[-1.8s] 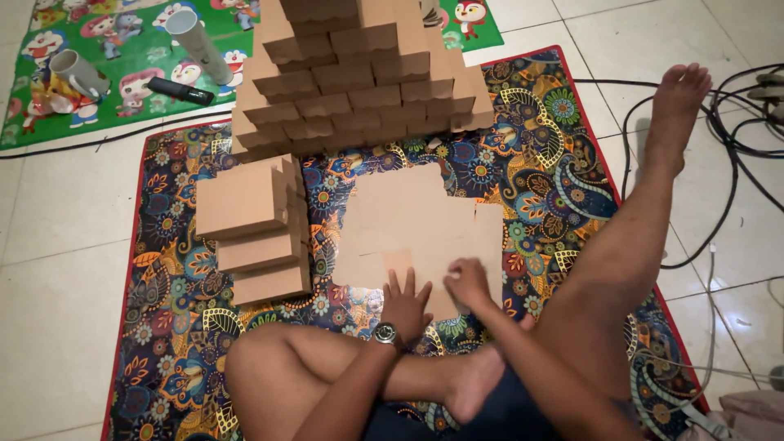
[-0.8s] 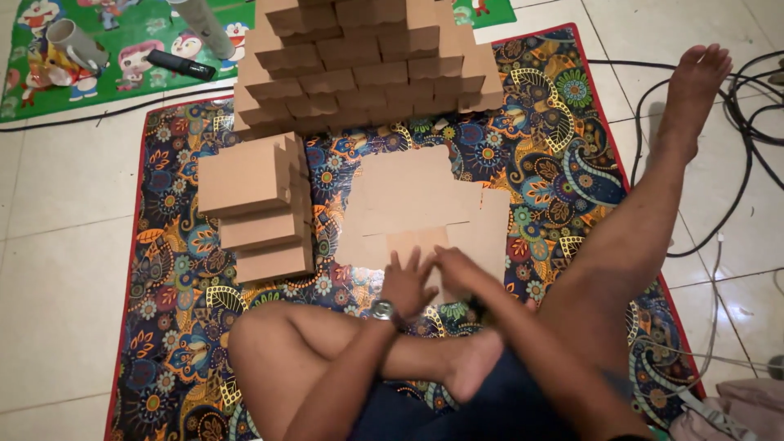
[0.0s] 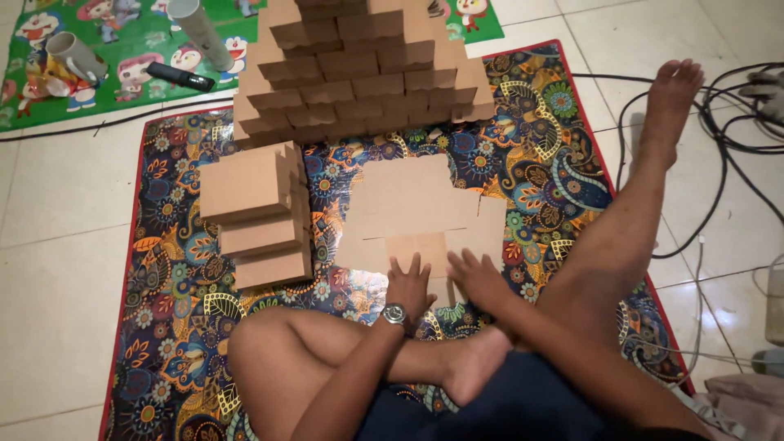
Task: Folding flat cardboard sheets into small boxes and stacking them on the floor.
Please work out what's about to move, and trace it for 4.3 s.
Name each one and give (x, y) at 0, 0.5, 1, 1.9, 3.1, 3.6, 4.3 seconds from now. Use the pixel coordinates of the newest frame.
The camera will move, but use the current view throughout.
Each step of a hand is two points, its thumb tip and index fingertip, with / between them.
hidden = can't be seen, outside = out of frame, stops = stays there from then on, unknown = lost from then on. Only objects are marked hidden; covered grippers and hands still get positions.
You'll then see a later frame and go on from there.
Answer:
flat die-cut cardboard box blank: (414, 230) (415, 231) (414, 224) (418, 235) (425, 257) (427, 255) (429, 264)
left hand: (435, 298)/(427, 266) (390, 236)/(377, 231) (390, 228)/(384, 215) (400, 242)/(399, 217) (402, 225)/(399, 217) (415, 222)/(401, 220) (397, 220)/(372, 204)
right hand: (460, 277)/(453, 272) (453, 236)/(470, 218) (446, 224)/(446, 212) (450, 231)/(440, 219) (445, 227)/(445, 213) (433, 222)/(429, 217) (443, 217)/(461, 193)

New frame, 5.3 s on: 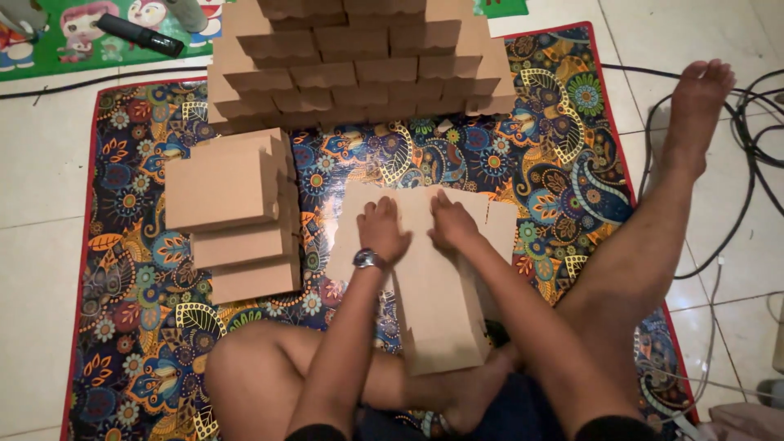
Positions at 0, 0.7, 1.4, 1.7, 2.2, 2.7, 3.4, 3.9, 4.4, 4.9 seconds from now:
flat die-cut cardboard box blank: (431, 276) (434, 255) (429, 255) (429, 245) (428, 241) (427, 240) (430, 241) (426, 245) stops
left hand: (407, 234)/(393, 207) (427, 327)/(428, 317) (419, 342)/(413, 307) (415, 305)/(401, 298) (422, 305)/(417, 286) (418, 307)/(418, 281) (415, 313)/(402, 265) (414, 296)/(404, 295) (406, 281)/(412, 248) (408, 283)/(397, 238)
right hand: (431, 234)/(436, 202) (453, 328)/(452, 321) (458, 324)/(456, 314) (460, 304)/(456, 291) (444, 307)/(439, 271) (445, 307)/(441, 266) (451, 305)/(452, 258) (464, 291)/(457, 281) (448, 257)/(437, 231) (438, 275)/(436, 231)

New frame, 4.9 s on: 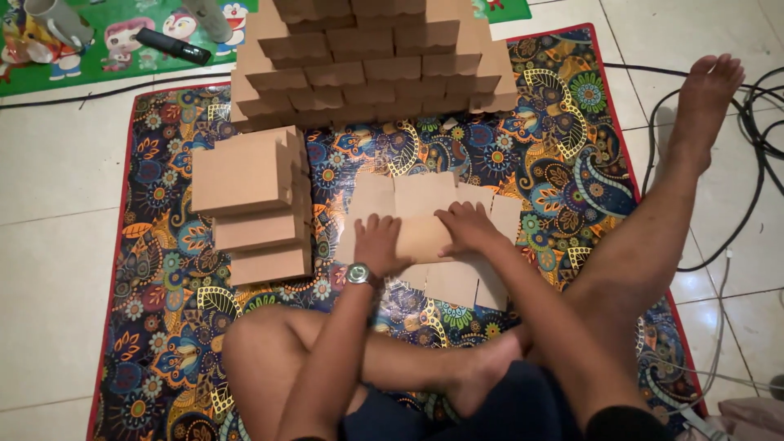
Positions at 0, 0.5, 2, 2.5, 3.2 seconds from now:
flat die-cut cardboard box blank: (424, 224) (424, 222) (435, 251) (434, 258) (436, 269)
left hand: (411, 262)/(401, 220) (414, 253)/(412, 225) (405, 217)/(390, 192) (387, 215)/(391, 203) (407, 236)/(408, 222)
right hand: (438, 253)/(437, 213) (435, 262)/(436, 210) (464, 240)/(474, 205) (488, 219)/(483, 204) (470, 231)/(466, 226)

